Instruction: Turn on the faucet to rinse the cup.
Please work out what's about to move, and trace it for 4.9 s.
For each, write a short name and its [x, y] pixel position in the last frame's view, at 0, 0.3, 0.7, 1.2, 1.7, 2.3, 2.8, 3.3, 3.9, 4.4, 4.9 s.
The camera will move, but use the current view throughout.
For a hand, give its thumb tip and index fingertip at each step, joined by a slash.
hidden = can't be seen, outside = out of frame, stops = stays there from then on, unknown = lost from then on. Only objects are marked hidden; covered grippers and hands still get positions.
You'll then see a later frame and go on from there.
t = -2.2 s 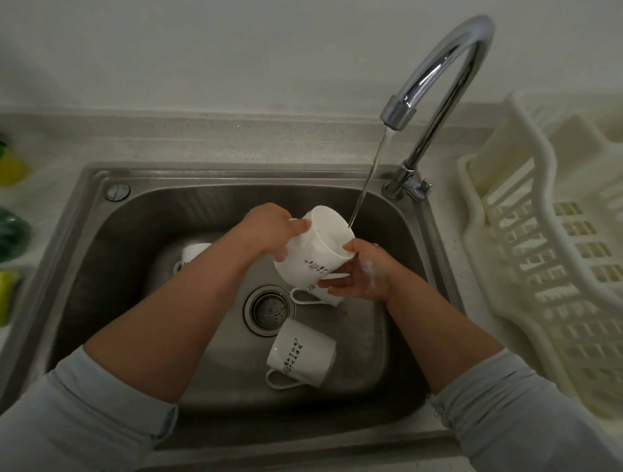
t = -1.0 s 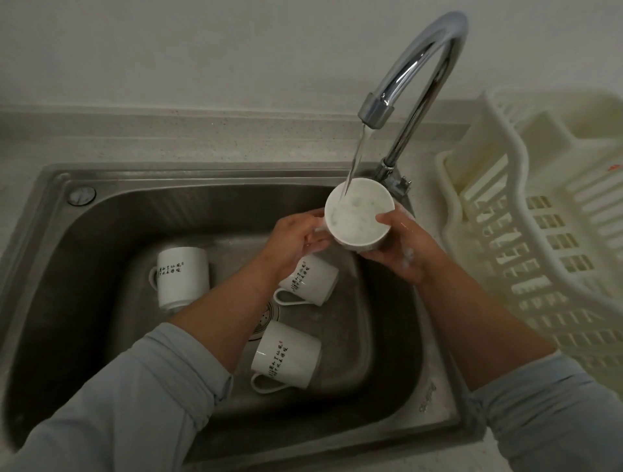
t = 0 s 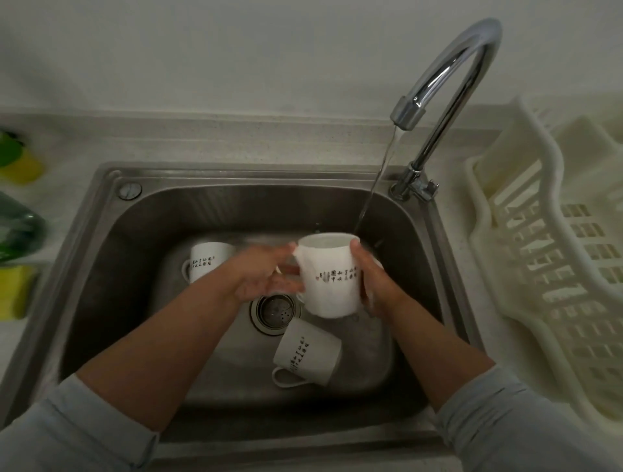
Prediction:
white mug with pink flowers and black lettering: [329, 274] [341, 308] [357, 318] [352, 291] [343, 223] [366, 207] [389, 234] [359, 232] [335, 251] [336, 229] [343, 206]
left hand: [297, 249]/[305, 258] [300, 294]/[302, 307] [312, 304]/[319, 322] [320, 265]/[320, 286] [341, 205]/[322, 221] [333, 224]/[341, 226] [350, 235]/[357, 248] [334, 225]/[340, 236] [315, 241]/[309, 258] [317, 225]/[319, 239] [327, 223]/[311, 248]
right hand: [347, 241]/[332, 248] [342, 268]/[330, 287] [351, 280]/[348, 302] [368, 245]/[345, 273] [377, 208]/[334, 215] [396, 182]/[391, 183] [418, 209]/[410, 221] [378, 219]/[357, 229] [355, 235]/[336, 243] [358, 224]/[333, 226] [365, 194]/[340, 195]

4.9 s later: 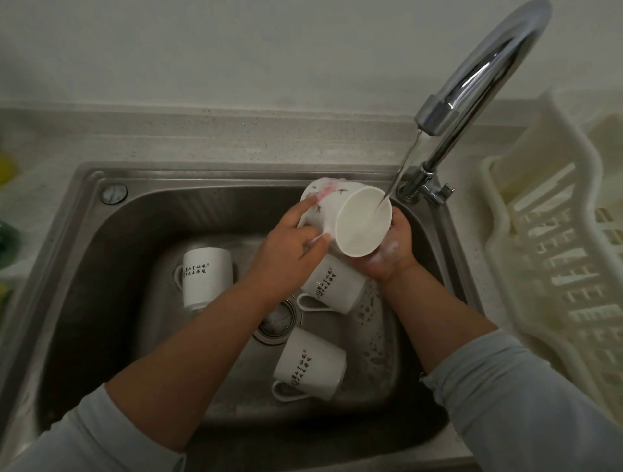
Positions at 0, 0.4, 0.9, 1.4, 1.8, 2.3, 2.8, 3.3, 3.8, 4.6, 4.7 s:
white mug with pink flowers and black lettering: [349, 214] [366, 193] [385, 208] [408, 226] [398, 260] [362, 287] [326, 272] [337, 219] [360, 210] [361, 284] [351, 294]
left hand: [332, 234]/[314, 261] [336, 220]/[332, 228] [343, 222]/[356, 212] [363, 235]/[378, 239] [352, 256]/[359, 280] [328, 269]/[329, 292] [313, 243]/[305, 258] [324, 226]/[316, 235] [322, 226]/[317, 242] [333, 256]/[332, 283] [333, 257]/[325, 288]
right hand: [373, 201]/[343, 199] [392, 175]/[376, 159] [412, 176]/[394, 180] [441, 190]/[430, 197] [427, 224]/[415, 248] [389, 248]/[363, 282] [337, 249]/[313, 275] [350, 207]/[317, 212] [380, 194]/[363, 190] [385, 250]/[358, 279] [373, 264]/[345, 293]

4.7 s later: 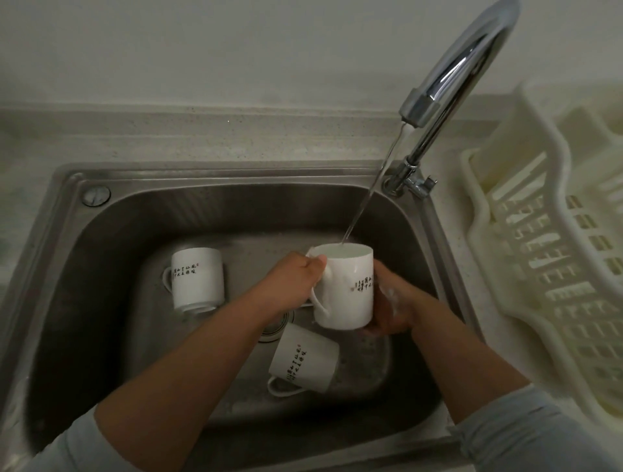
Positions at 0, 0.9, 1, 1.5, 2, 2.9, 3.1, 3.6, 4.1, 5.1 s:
white mug with pink flowers and black lettering: [343, 286] [267, 279] [271, 279] [324, 269] [348, 233] [355, 248] [355, 238] [358, 234] [354, 228] [346, 265]
left hand: [324, 250]/[318, 281] [307, 208]/[306, 232] [300, 206]/[305, 230] [325, 218]/[329, 253] [319, 246]/[315, 264] [323, 247]/[321, 268] [320, 238]/[319, 258] [319, 246]/[317, 268] [316, 240]/[313, 264] [311, 230]/[320, 247]
right hand: [363, 256]/[336, 287] [269, 287]/[246, 303] [279, 284]/[253, 300] [341, 246]/[307, 256] [377, 222]/[345, 218] [377, 233]/[353, 239] [377, 229]/[354, 232] [382, 231]/[357, 221] [378, 223]/[353, 217] [372, 230]/[340, 244]

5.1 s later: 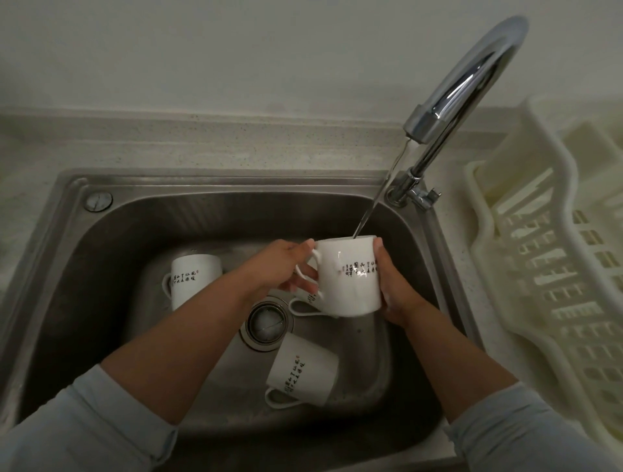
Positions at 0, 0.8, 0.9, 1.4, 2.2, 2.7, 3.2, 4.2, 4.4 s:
white mug with pink flowers and black lettering: [348, 276] [342, 310] [344, 309] [339, 263] [362, 228] [373, 269] [323, 282] [341, 198] [355, 196]
left hand: [312, 241]/[321, 258] [292, 289]/[298, 292] [296, 280]/[300, 288] [339, 249]/[321, 257] [329, 247]/[343, 245] [342, 273]/[352, 288] [304, 262]/[296, 288] [327, 215]/[307, 227] [325, 219]/[327, 213]
right hand: [374, 242]/[341, 254] [346, 268]/[333, 303] [348, 266]/[333, 300] [369, 243]/[329, 254] [394, 211]/[383, 207] [397, 242]/[386, 255] [357, 256]/[325, 278] [373, 198]/[340, 193] [386, 196]/[358, 187]

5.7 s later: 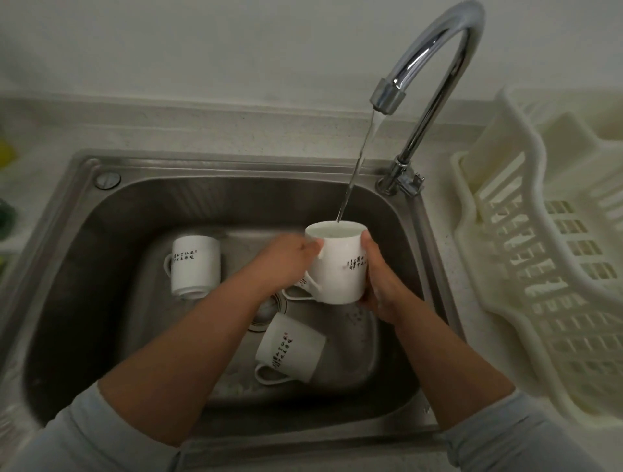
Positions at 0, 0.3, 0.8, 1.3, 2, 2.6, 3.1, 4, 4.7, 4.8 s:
white mug with pink flowers and black lettering: [338, 262] [324, 247] [317, 221] [324, 221] [325, 221] [336, 211] [335, 218] [336, 213] [365, 241] [361, 241]
left hand: [321, 234]/[318, 258] [310, 197]/[325, 207] [301, 176]/[307, 180] [309, 177]/[318, 180] [309, 178]/[320, 176] [297, 172]/[303, 179] [313, 174]/[326, 169] [302, 171]/[308, 178] [350, 209]/[360, 224] [346, 209]/[355, 219]
right hand: [358, 230]/[338, 244] [329, 217]/[320, 242] [316, 180]/[323, 193] [320, 187]/[332, 184] [328, 184]/[335, 187] [357, 172]/[318, 191] [345, 177]/[341, 195] [344, 177]/[341, 185] [362, 193]/[372, 206] [359, 194]/[369, 210]

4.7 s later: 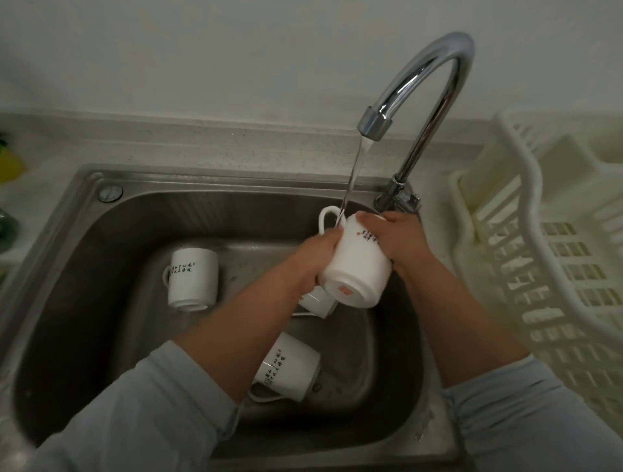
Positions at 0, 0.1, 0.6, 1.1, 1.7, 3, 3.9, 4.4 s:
white mug with pink flowers and black lettering: [358, 259] [354, 259] [351, 254] [352, 269] [363, 264] [317, 242] [320, 242] [351, 236]
left hand: [344, 226]/[354, 241] [340, 226]/[349, 236] [338, 226]/[347, 225] [340, 218]/[340, 217] [357, 231]/[363, 221] [316, 222]/[321, 224] [316, 217]/[323, 222] [339, 203]/[341, 205]
right hand: [356, 211]/[365, 224] [353, 211]/[363, 227] [350, 203]/[359, 219] [345, 218]/[352, 229] [363, 218]/[358, 229] [314, 193]/[303, 195] [327, 211]/[314, 222] [363, 221]/[337, 225]

